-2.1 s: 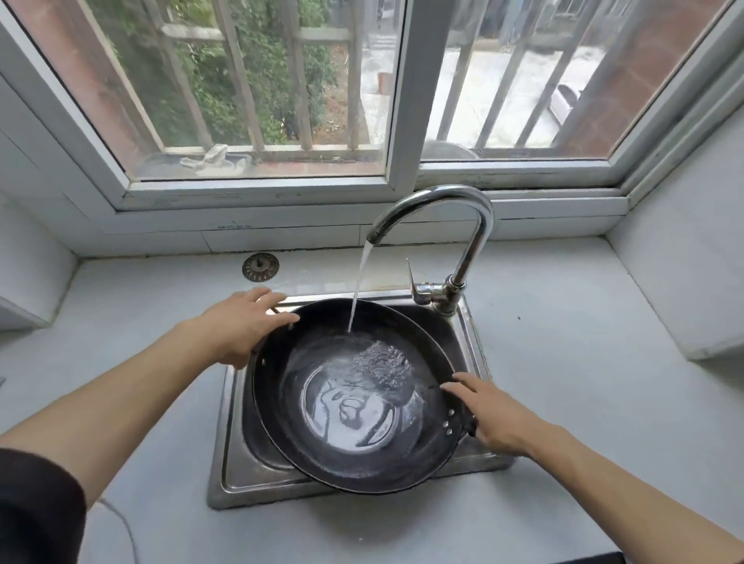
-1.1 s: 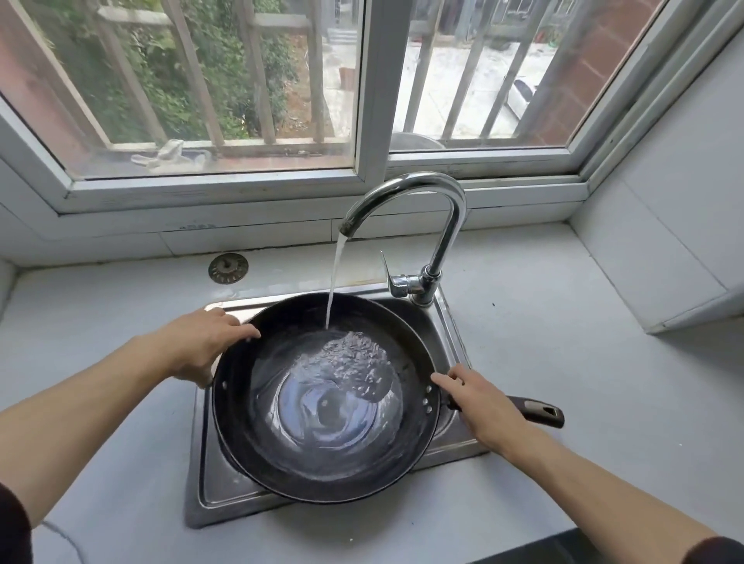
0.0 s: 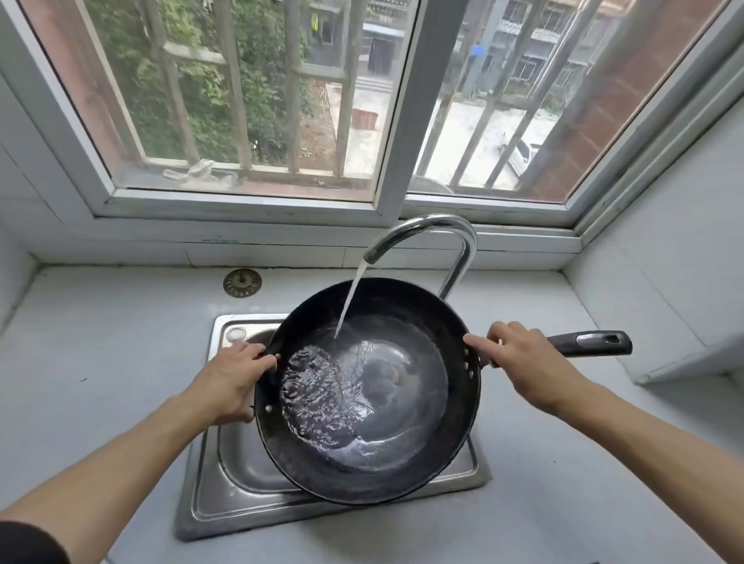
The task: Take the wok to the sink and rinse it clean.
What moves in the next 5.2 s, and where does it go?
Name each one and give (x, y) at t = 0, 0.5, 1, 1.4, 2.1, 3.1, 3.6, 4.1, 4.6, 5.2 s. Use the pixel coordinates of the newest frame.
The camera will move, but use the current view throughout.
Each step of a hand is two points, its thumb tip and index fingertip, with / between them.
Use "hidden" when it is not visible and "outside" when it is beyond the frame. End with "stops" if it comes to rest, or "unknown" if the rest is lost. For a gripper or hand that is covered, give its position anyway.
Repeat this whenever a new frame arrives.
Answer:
black wok with long handle: (367, 391) (404, 389) (413, 381) (424, 371) (404, 342) (329, 307) (303, 290) (273, 312) (249, 344) (245, 374)
left hand: (254, 422)/(271, 375) (301, 414)/(311, 374) (318, 389)/(321, 355) (323, 378)/(328, 342) (296, 342)/(306, 309) (212, 294)/(224, 271) (189, 275)/(197, 249) (134, 317)/(166, 270) (82, 360)/(130, 304) (96, 364)/(144, 312)
right hand: (531, 368)/(473, 339) (590, 379)/(519, 342) (606, 404)/(536, 356) (618, 415)/(544, 364) (556, 409)/(510, 364) (453, 380)/(430, 340) (421, 360)/(404, 322) (401, 363)/(381, 324) (392, 371)/(366, 333) (384, 386)/(355, 350)

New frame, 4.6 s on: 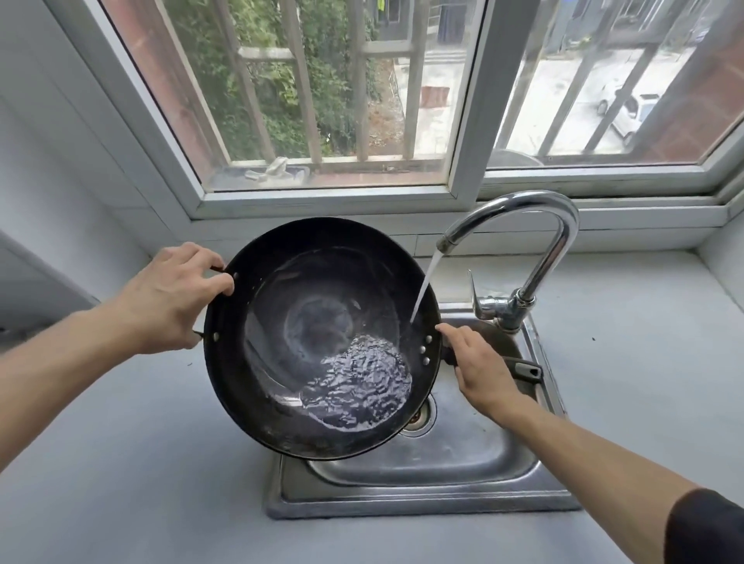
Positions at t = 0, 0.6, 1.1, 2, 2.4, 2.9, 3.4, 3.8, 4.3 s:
black wok with long handle: (322, 338) (319, 369) (323, 369) (331, 376) (384, 387) (420, 409) (424, 412) (427, 413) (415, 415)
left hand: (181, 352)/(217, 301) (189, 358)/(226, 309) (193, 348)/(232, 302) (179, 348)/(225, 312) (240, 355)/(280, 324) (274, 385)/(313, 361) (282, 399)/(319, 375) (290, 405)/(325, 373) (299, 425)/(327, 350)
right hand: (470, 369)/(441, 328) (462, 386)/(429, 346) (455, 387)/(424, 351) (471, 394)/(437, 355) (540, 402)/(495, 364) (608, 420)/(542, 390) (621, 395)/(567, 388) (637, 395)/(571, 367) (608, 399)/(548, 357)

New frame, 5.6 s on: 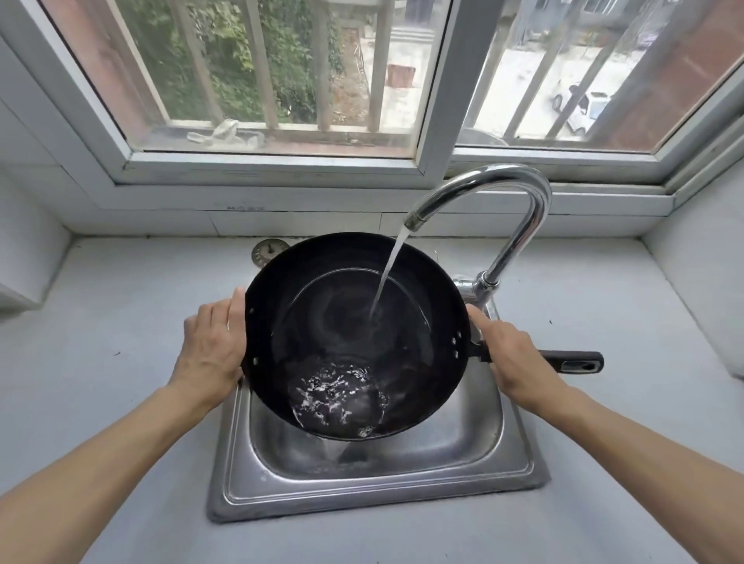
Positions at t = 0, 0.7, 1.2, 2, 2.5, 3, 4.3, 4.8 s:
black wok with long handle: (356, 336) (363, 382) (367, 394) (362, 339) (356, 315) (375, 311) (424, 316) (367, 315)
left hand: (227, 371)/(234, 297) (237, 379)/(243, 357) (239, 396)/(244, 379) (235, 344)/(240, 329) (235, 320)/(237, 311) (257, 309)/(262, 299) (313, 273)/(314, 271) (240, 311)/(248, 301)
right hand: (503, 357)/(467, 304) (499, 398)/(472, 355) (498, 421)/(475, 391) (504, 374)/(475, 343) (488, 351)/(463, 320) (501, 354)/(476, 321) (536, 391)/(524, 355) (500, 354)/(477, 319)

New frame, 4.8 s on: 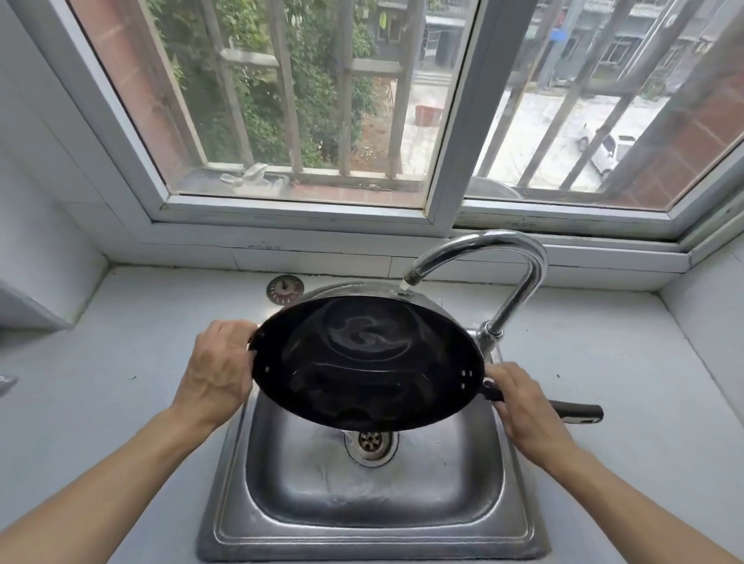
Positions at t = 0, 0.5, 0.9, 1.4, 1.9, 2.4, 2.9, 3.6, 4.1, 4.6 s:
black wok with long handle: (367, 359) (334, 356) (321, 358) (342, 387) (353, 387) (351, 431) (356, 432) (363, 435) (369, 424) (367, 422)
left hand: (247, 349)/(255, 339) (214, 378)/(215, 364) (202, 399)/(201, 382) (223, 396)/(232, 375) (236, 348)/(256, 315) (250, 375)/(271, 337) (221, 430)/(259, 390) (208, 404)/(235, 403) (213, 376)/(218, 377) (220, 380)/(213, 374)
right hand: (501, 408)/(477, 370) (477, 365)/(447, 335) (471, 346)/(438, 323) (499, 388)/(459, 341) (508, 386)/(475, 336) (500, 430)/(463, 373) (497, 441)/(465, 384) (502, 414)/(479, 392) (525, 406)/(503, 391) (517, 410)/(505, 382)

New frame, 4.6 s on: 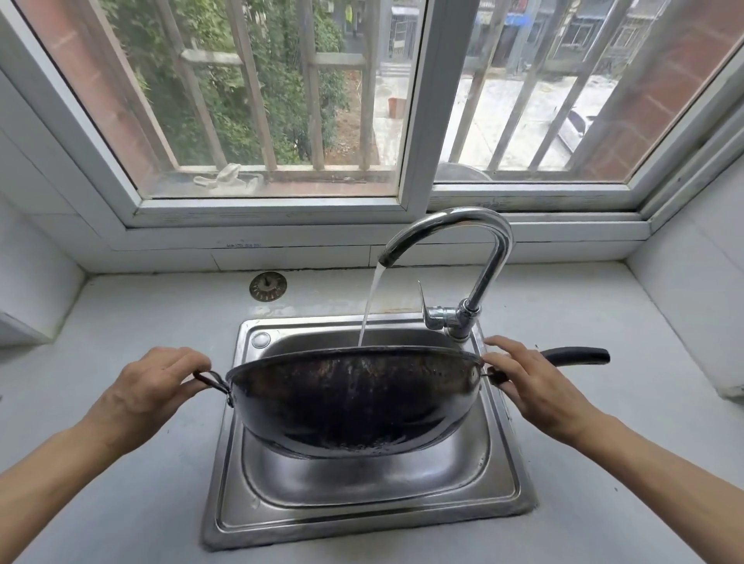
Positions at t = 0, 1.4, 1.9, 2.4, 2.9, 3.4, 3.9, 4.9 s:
black wok with long handle: (355, 401) (358, 354) (389, 360) (398, 358) (354, 360) (310, 357) (323, 370) (343, 411)
left hand: (208, 373)/(201, 370) (231, 333)/(233, 329) (269, 320)/(266, 319) (279, 318)/(276, 316) (223, 342)/(223, 338) (167, 369)/(167, 370) (170, 380)/(172, 378) (192, 402)/(197, 408)
right hand: (497, 378)/(483, 352) (483, 372)/(464, 326) (509, 397)/(497, 350) (517, 403)/(502, 354) (481, 378)/(464, 332) (445, 345)/(414, 306) (457, 363)/(432, 327) (494, 402)/(472, 385)

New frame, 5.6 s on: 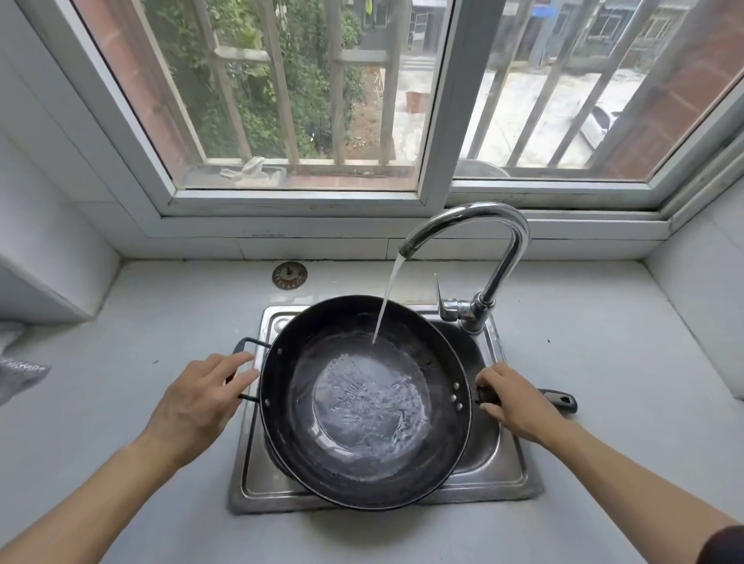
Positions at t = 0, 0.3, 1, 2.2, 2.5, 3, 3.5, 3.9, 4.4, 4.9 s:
black wok with long handle: (365, 402) (365, 404) (367, 405) (366, 403) (367, 402) (371, 409) (387, 416) (386, 425) (378, 413) (375, 432)
left hand: (221, 407)/(249, 377) (230, 434)/(258, 382) (210, 428)/(254, 374) (230, 397)/(256, 389) (225, 389)/(256, 386) (229, 384)/(250, 388) (231, 382)/(259, 380) (237, 377)/(253, 375) (224, 384)/(254, 373) (218, 388)/(235, 390)
right hand: (481, 410)/(480, 391) (470, 380)/(466, 355) (424, 314)/(431, 277) (486, 396)/(452, 363) (496, 424)/(467, 384) (508, 407)/(473, 380) (526, 406)/(499, 383) (530, 408)/(505, 384) (526, 406)/(503, 383) (522, 418)/(498, 393)

